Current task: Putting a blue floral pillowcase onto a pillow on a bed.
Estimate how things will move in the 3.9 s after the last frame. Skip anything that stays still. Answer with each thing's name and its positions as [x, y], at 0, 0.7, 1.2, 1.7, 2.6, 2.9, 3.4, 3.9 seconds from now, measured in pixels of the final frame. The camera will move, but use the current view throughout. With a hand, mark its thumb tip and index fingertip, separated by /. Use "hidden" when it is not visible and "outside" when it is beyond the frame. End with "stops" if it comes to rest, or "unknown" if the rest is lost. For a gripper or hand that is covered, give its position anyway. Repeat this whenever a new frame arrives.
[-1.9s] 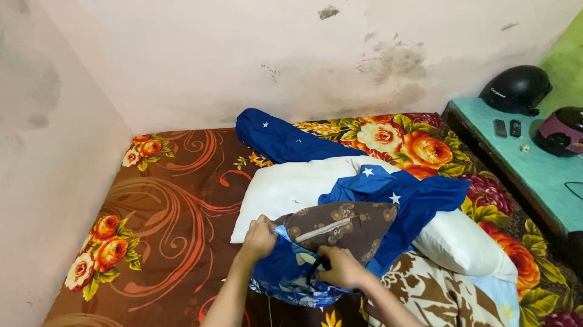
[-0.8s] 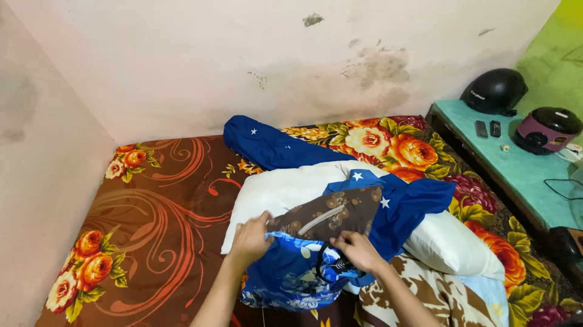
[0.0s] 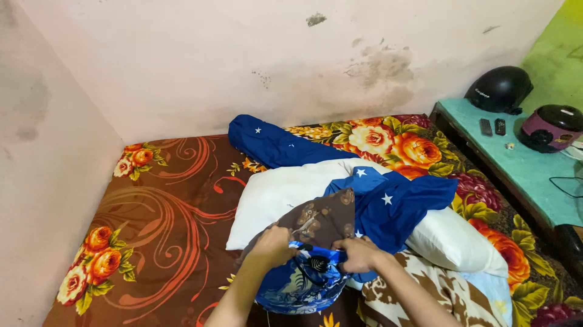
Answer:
blue floral pillowcase: [302, 280] [302, 278] [294, 283] [295, 285] [284, 288] [285, 288] [280, 277] [279, 271]
brown patterned pillow: [314, 223] [308, 222] [300, 233] [298, 233] hidden hidden hidden hidden
left hand: [297, 255]/[286, 246] [297, 249]/[281, 257] [287, 254]/[268, 264] [307, 252]/[290, 249] [277, 242]/[279, 250] [276, 239]/[279, 245] [271, 224]/[266, 228] [268, 219]/[264, 223]
right hand: [343, 268]/[335, 256] [340, 238]/[330, 198] [328, 237]/[321, 238] [316, 240]/[320, 245] [331, 233]/[330, 231] [332, 272]/[328, 262] [322, 244]/[323, 244] [325, 222]/[327, 219]

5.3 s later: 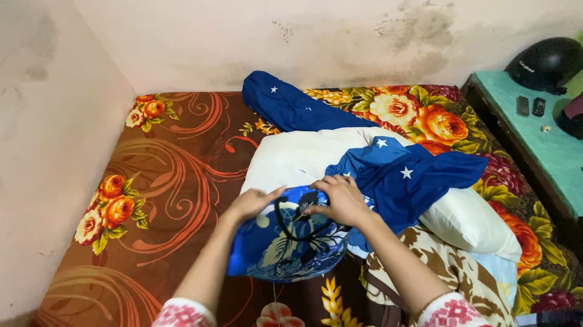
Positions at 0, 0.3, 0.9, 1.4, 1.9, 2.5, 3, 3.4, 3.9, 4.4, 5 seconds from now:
blue floral pillowcase: [290, 234] [292, 229] [314, 231] [323, 221] [313, 214] [289, 230] [282, 215] [292, 176] [321, 177] [309, 199] [293, 223]
left hand: [281, 194]/[263, 207] [259, 214]/[257, 222] [279, 200]/[283, 211] [281, 198]/[287, 194] [285, 190]/[276, 182] [284, 169]/[262, 158] [241, 235]/[233, 245] [203, 239]/[220, 248] [217, 205]/[227, 208] [218, 215]/[219, 209] [214, 235]/[213, 229]
right hand: [307, 215]/[313, 189] [314, 198]/[325, 188] [339, 198]/[352, 187] [364, 191]/[380, 184] [348, 210]/[360, 171] [339, 207]/[347, 205] [323, 187]/[321, 186] [362, 155]/[351, 157] [421, 178]/[400, 180] [400, 215]/[387, 219] [374, 234]/[366, 241]

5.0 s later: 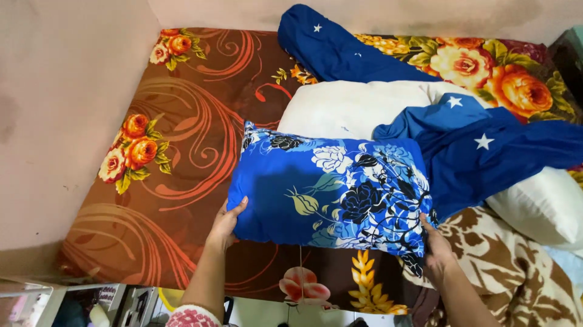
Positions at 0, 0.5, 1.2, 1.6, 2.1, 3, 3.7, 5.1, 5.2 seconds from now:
left hand: [246, 198]/[243, 191] [257, 211]/[245, 202] [316, 197]/[306, 174] [316, 185]/[307, 164] [317, 182]/[307, 161] [262, 213]/[256, 214] [276, 216]/[256, 209] [252, 219]/[244, 227] [254, 220]/[241, 225]
right hand: [421, 213]/[406, 218] [406, 225]/[421, 229] [348, 198]/[362, 178] [343, 187]/[354, 171] [342, 183]/[352, 170] [377, 189]/[401, 178] [392, 219]/[413, 239] [417, 252]/[424, 273] [417, 252]/[423, 271]

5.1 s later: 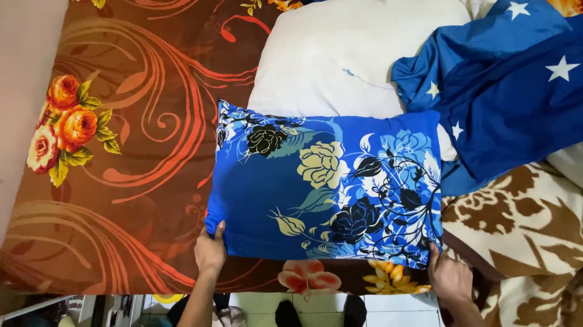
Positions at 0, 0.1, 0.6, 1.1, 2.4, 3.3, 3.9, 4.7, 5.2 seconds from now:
blue floral pillowcase: [326, 186] [327, 186] [325, 184] [320, 186] [325, 205] [313, 205] [321, 192] [306, 132] [316, 176]
brown patterned pillow: hidden hidden hidden hidden hidden hidden hidden [390, 72] [399, 140]
left hand: [222, 223]/[214, 230] [223, 225]/[210, 229] [271, 196]/[249, 169] [308, 191]/[295, 160] [201, 140]/[203, 146] [189, 144]/[195, 147] [194, 129]/[194, 132] [158, 132]/[156, 126] [178, 197]/[184, 190]
right hand: [432, 247]/[439, 269] [433, 249]/[438, 267] [409, 214]/[428, 196] [363, 190]/[383, 164] [448, 136]/[443, 145] [433, 137]/[420, 151] [433, 128]/[430, 135] [446, 108]/[444, 106] [448, 192]/[455, 184]

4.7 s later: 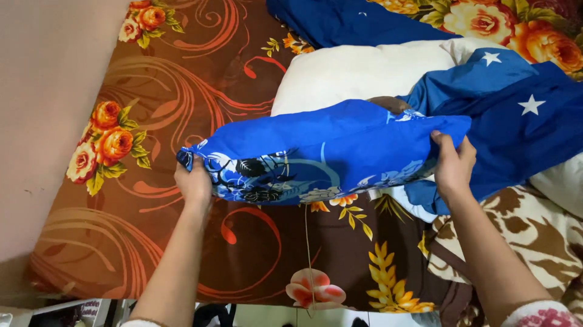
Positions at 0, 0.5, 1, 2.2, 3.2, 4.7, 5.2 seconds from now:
blue floral pillowcase: [321, 153] [329, 192] [332, 250] [326, 252] stops
brown patterned pillow: [390, 104] [400, 162] [408, 243] [404, 227] [417, 224] stops
left hand: [196, 152]/[194, 148] [207, 209]/[212, 203] [235, 315]/[235, 298] [310, 226]/[294, 198] [310, 223]/[297, 197] stops
right hand: [438, 132]/[436, 131] [449, 207]/[454, 201] [452, 311]/[448, 283] [352, 217]/[364, 226] [376, 187]/[384, 191] [404, 315]/[410, 317] [412, 311]/[416, 317]

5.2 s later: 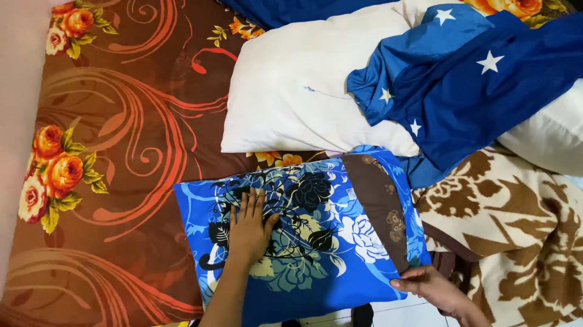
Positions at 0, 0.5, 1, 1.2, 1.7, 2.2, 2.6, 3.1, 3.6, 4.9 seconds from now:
blue floral pillowcase: [302, 238] [304, 238] [304, 238] [305, 238] [302, 239] [303, 241] [300, 241] [293, 242] [282, 243] [287, 238]
left hand: [276, 213]/[260, 189] [277, 213]/[261, 189] [275, 215]/[259, 190] [276, 215]/[259, 190] [303, 210]/[278, 180] [360, 228]/[359, 192] [358, 229]/[362, 186] [343, 215]/[336, 201] [329, 224]/[320, 194] [350, 218]/[330, 173]
right hand: [394, 286]/[400, 289] [401, 271]/[412, 277] [393, 179]/[401, 173] [383, 177]/[389, 169] [391, 173]/[390, 172] [388, 175]/[389, 173] [369, 179]/[370, 178] [343, 194]/[343, 195] [331, 217]/[329, 218] [361, 185]/[361, 184]

